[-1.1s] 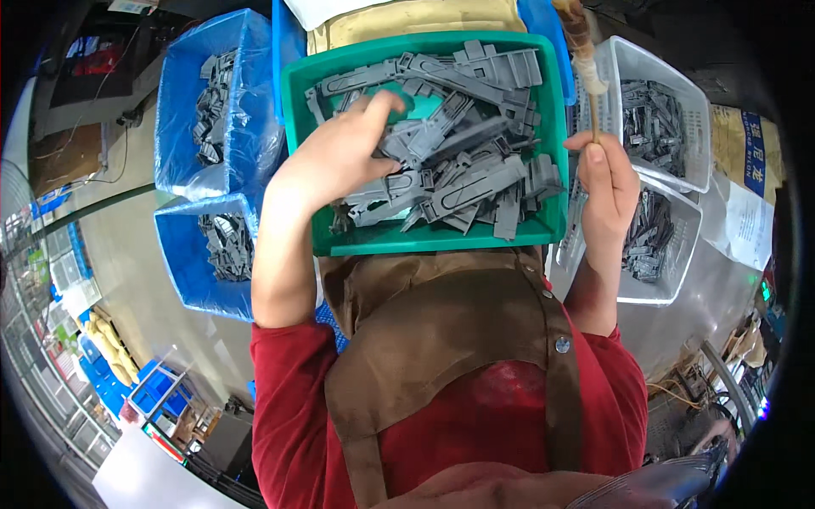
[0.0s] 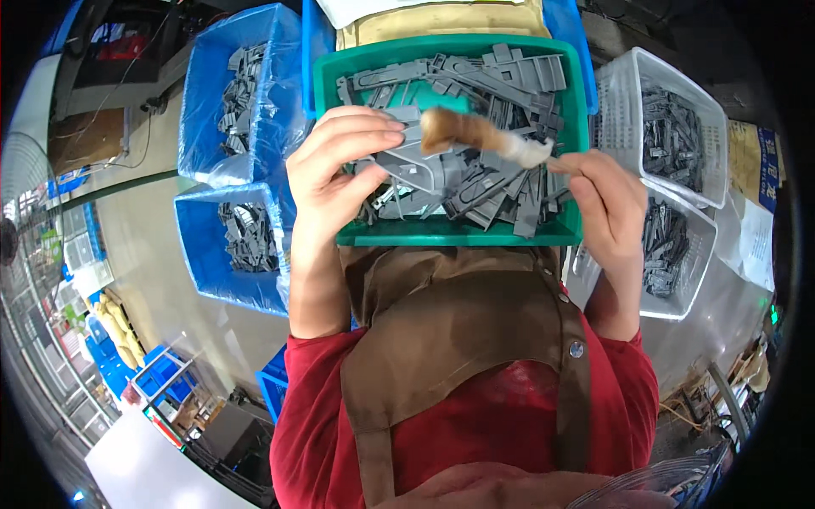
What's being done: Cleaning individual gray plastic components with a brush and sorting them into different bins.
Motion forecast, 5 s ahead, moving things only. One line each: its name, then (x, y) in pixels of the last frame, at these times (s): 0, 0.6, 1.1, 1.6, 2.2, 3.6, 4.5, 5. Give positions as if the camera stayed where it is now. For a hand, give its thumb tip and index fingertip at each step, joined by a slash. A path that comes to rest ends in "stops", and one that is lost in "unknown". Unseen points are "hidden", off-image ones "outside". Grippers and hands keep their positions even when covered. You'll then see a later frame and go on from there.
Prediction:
wooden-handled brush with white wrapping: (494, 141) (471, 164) (465, 164) (476, 144) (548, 72) (540, 89) (543, 82) (548, 23)
gray plastic housing component: (407, 158) (389, 146) (386, 141) (392, 182) (209, 231) hidden hidden hidden
thin gray plastic sprue: hidden hidden (389, 104) (389, 104) (389, 104) (403, 102) (285, 141) (192, 452)
left hand: (389, 163)/(394, 137) (361, 154)/(366, 133) (357, 153)/(361, 137) (378, 191)/(370, 158) (222, 240)/(196, 211) (379, 139)/(395, 132) (309, 121)/(304, 124) (189, 439)/(184, 431)
right hand: (575, 177)/(563, 162) (562, 189)/(559, 177) (556, 187)/(549, 176) (556, 179)/(549, 169) (590, 135)/(575, 131) (585, 153)/(572, 149) (588, 144)/(574, 141) (585, 94)/(571, 95)

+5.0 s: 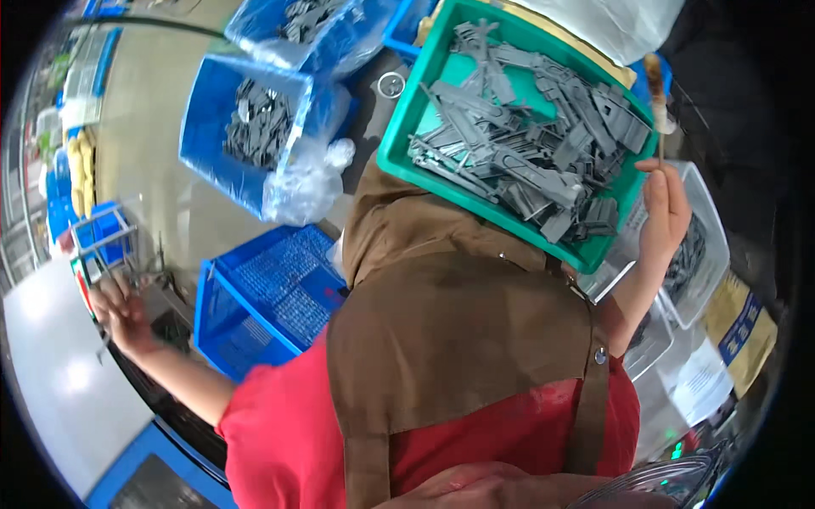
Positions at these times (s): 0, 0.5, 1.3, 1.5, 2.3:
wooden-handled brush with white wrapping: (658, 104) (675, 112) (665, 150) (657, 143) (647, 149)
thin gray plastic sprue: hidden hidden (484, 112) (484, 112) (516, 99)
left hand: (109, 312)/(107, 300) (228, 238)/(226, 236) (424, 137)/(429, 123) (419, 115)/(427, 108) (475, 115)/(469, 88)
right hand: (653, 170)/(640, 163) (666, 178)/(649, 166) (654, 208)/(642, 198) (651, 204)/(640, 194) (646, 209)/(636, 200)

